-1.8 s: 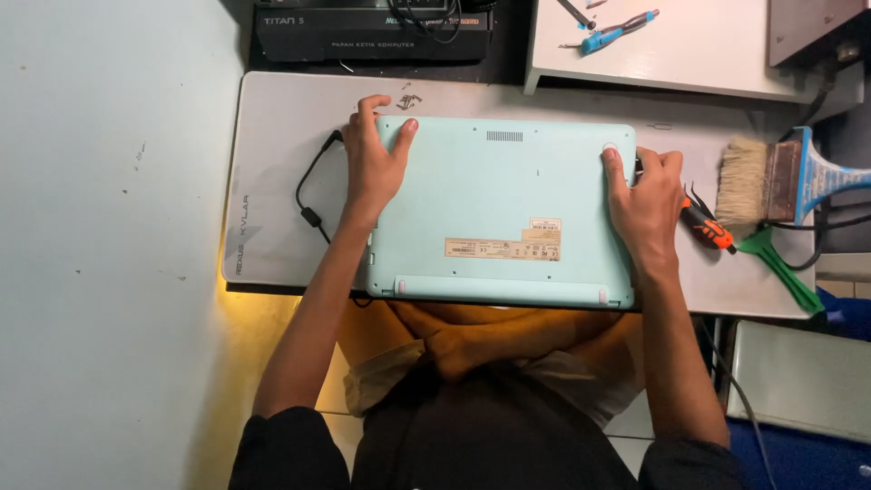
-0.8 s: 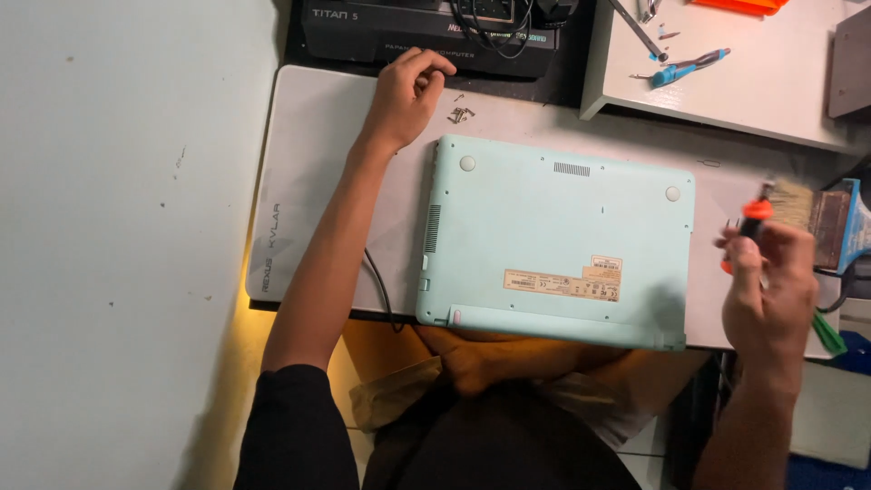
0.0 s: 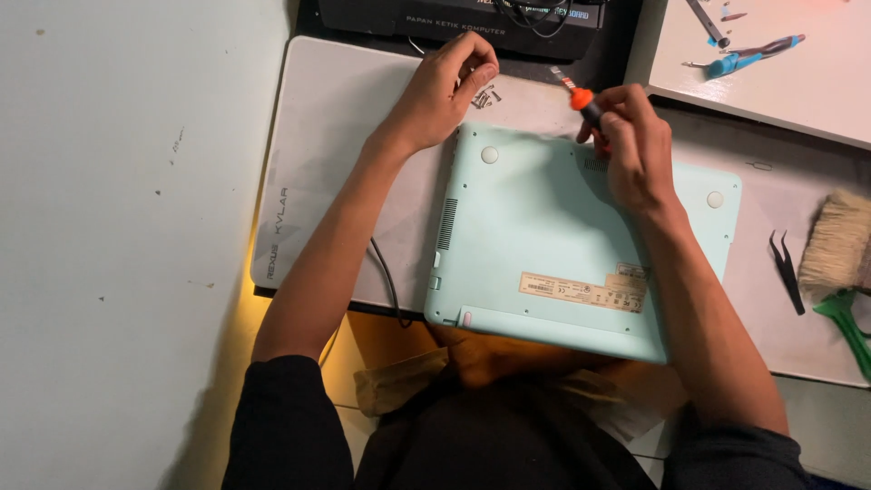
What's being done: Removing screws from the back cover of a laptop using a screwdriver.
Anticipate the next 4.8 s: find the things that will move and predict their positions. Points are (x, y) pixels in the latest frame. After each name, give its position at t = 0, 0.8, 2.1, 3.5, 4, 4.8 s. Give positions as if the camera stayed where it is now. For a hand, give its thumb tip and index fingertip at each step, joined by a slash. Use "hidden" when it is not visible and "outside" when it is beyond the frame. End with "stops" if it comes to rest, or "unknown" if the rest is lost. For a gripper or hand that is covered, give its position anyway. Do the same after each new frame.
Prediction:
orange and black screwdriver: (588, 108) (568, 98) (567, 86) (543, 104) (539, 110) (538, 101)
left hand: (492, 71)/(492, 70) (512, 114)/(511, 114) (475, 99)/(473, 95) (488, 91)/(490, 90) unknown
right hand: (613, 122)/(593, 111) (525, 116)/(524, 111) (565, 97)/(595, 107) (522, 108)/(519, 92) (521, 111)/(515, 96) (521, 103)/(520, 85)

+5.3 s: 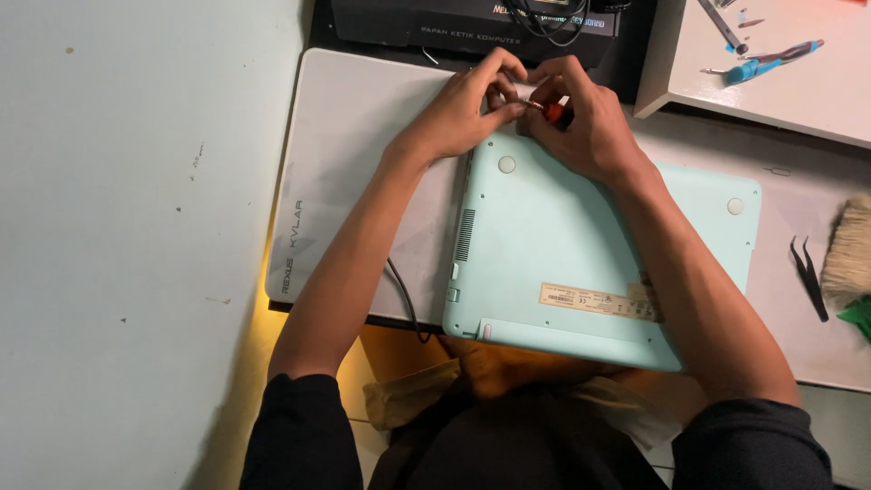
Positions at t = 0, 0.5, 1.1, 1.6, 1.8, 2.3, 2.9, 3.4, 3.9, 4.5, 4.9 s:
orange and black screwdriver: (555, 113) (560, 119) (568, 121) (575, 122) stops
small metal screw: hidden hidden hidden hidden hidden hidden (529, 93) (661, 165) (656, 172) (648, 170) (644, 172)
left hand: (520, 114)/(521, 81) (513, 100)/(517, 96) (517, 105)/(520, 97) (513, 105)/(519, 96) (514, 106)/(519, 98) (518, 96)/(518, 90) (527, 95)/(523, 90) (532, 103)/(531, 92) (513, 74)/(508, 63) (518, 85)/(513, 75) (519, 91)/(516, 85)
right hand: (530, 117)/(537, 78) (540, 111)/(537, 104) (540, 104)/(542, 95) (601, 169)/(600, 160) (605, 165)/(600, 157) (572, 153)/(578, 121) (522, 105)/(530, 101) (668, 175)/(671, 161) (673, 176)/(667, 170) (664, 170)/(662, 171) (651, 183)/(649, 176)

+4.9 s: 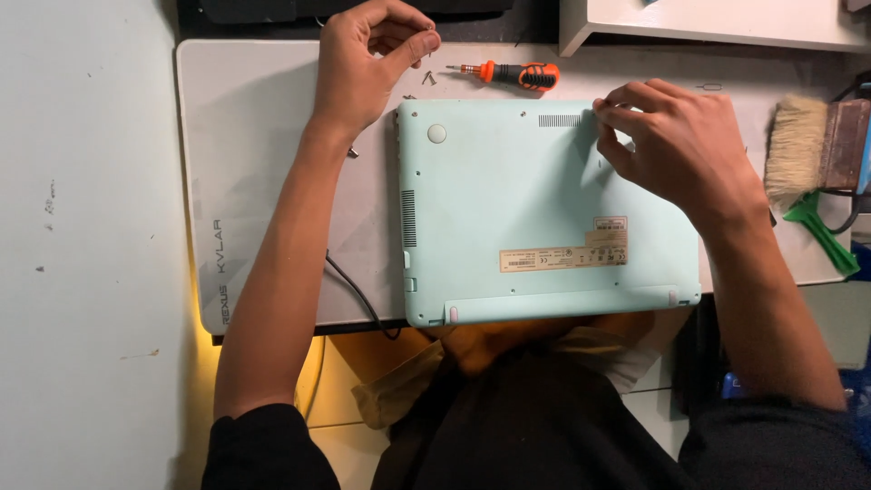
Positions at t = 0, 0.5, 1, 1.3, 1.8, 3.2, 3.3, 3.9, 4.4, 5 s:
small metal screw: (595, 109) hidden hidden hidden hidden (626, 129) stops
left hand: (439, 42)/(434, 35) (445, 42)/(440, 34) (451, 53)/(443, 39) (471, 49)/(467, 35) (720, 71)/(712, 59) (659, 78)/(663, 68) (605, 129)/(611, 115) (455, 132)/(428, 108) (400, 79)/(400, 59) (388, 62)/(384, 54)
right hand: (603, 120)/(600, 112) (554, 107)/(539, 53) (456, 58)/(466, 23) (485, 53)/outside (713, 68)/(729, 59) outside outside (468, 118)/(472, 110) (437, 16)/(443, 14) (429, 42)/(418, 29)

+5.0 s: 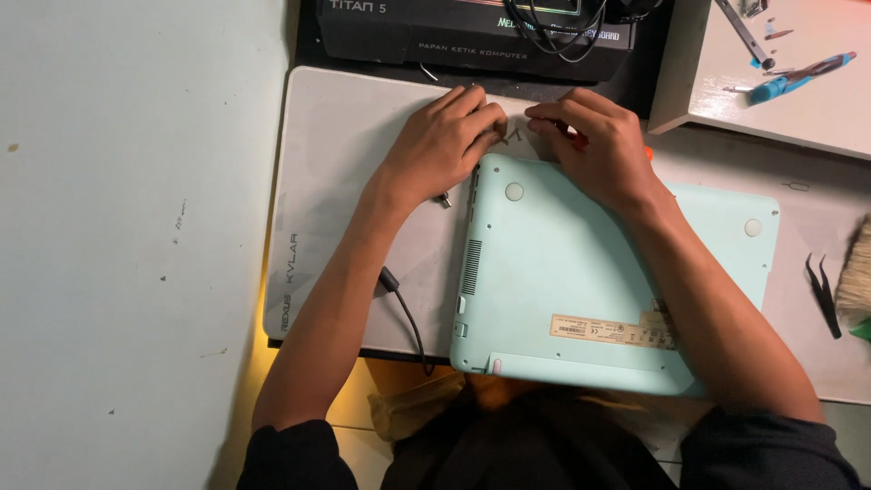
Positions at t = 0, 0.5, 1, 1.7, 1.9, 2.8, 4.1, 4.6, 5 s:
small metal screw: hidden hidden hidden hidden hidden hidden (650, 265) (653, 329) (636, 321)
left hand: (496, 134)/(495, 127) (502, 163)/(501, 158) (486, 334)/(484, 334) (476, 321)/(478, 316) (470, 323)/(478, 321) (474, 306)/(474, 312) (545, 120)/(544, 105) unknown
right hand: (538, 124)/(533, 113) (556, 143)/(565, 136) (573, 319)/(572, 313) (570, 324)/(570, 318) (570, 323)/(568, 318) (552, 108)/(538, 93) (653, 282)/(655, 265) (661, 339)/(661, 331) (652, 332)/(650, 326)

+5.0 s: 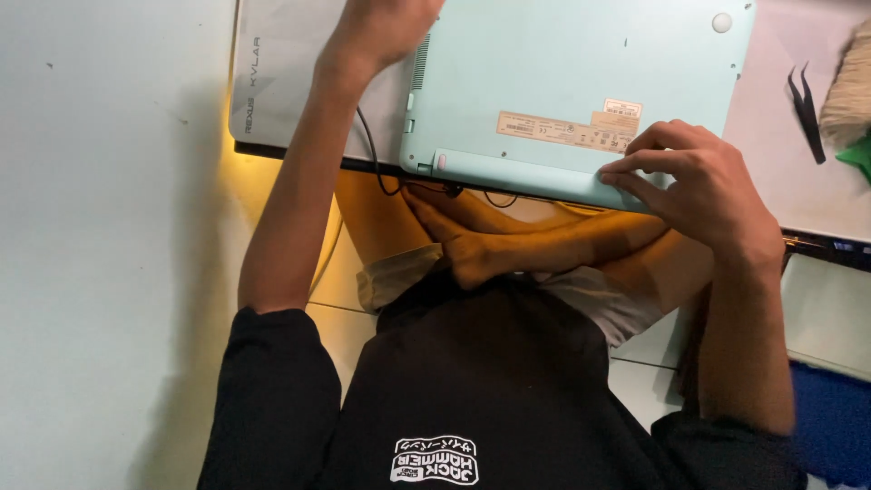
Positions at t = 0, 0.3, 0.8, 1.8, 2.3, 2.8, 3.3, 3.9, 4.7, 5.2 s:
right hand: (615, 184)/(612, 175) (618, 179)/(632, 168) (626, 201)/(628, 165) (702, 206)/(711, 185) (678, 214)/(688, 200) (673, 222)/(673, 202) (614, 195)/(625, 139) outside (458, 29)/(453, 21) (437, 45)/(441, 47)

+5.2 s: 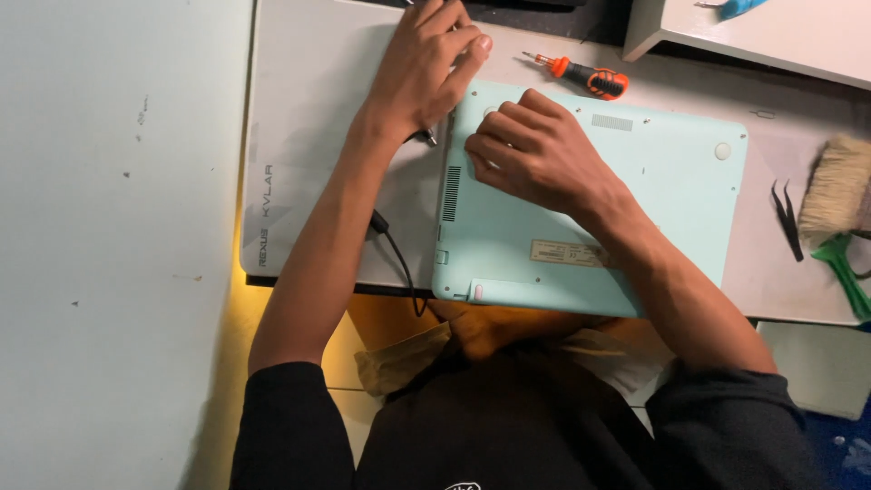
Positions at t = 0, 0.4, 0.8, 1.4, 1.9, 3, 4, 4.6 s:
orange and black screwdriver: (582, 75) (582, 75) (582, 75) (599, 73) (591, 70) (490, 6) (510, 10) (508, 21)
left hand: (486, 42)/(480, 50) (489, 47)/(494, 48) (495, 56)/(508, 54) (493, 64)/(503, 54) (497, 86)/(501, 81) (512, 79)/(512, 21) (511, 82)/(514, 37) (490, 45)/(507, 55)
right hand: (472, 143)/(477, 145) (478, 139)/(480, 143) (484, 149)/(480, 148) (618, 80)/(626, 55) (596, 82)/(595, 59) (444, 26)/outside (461, 1)/(552, 18) (489, 5)/outside

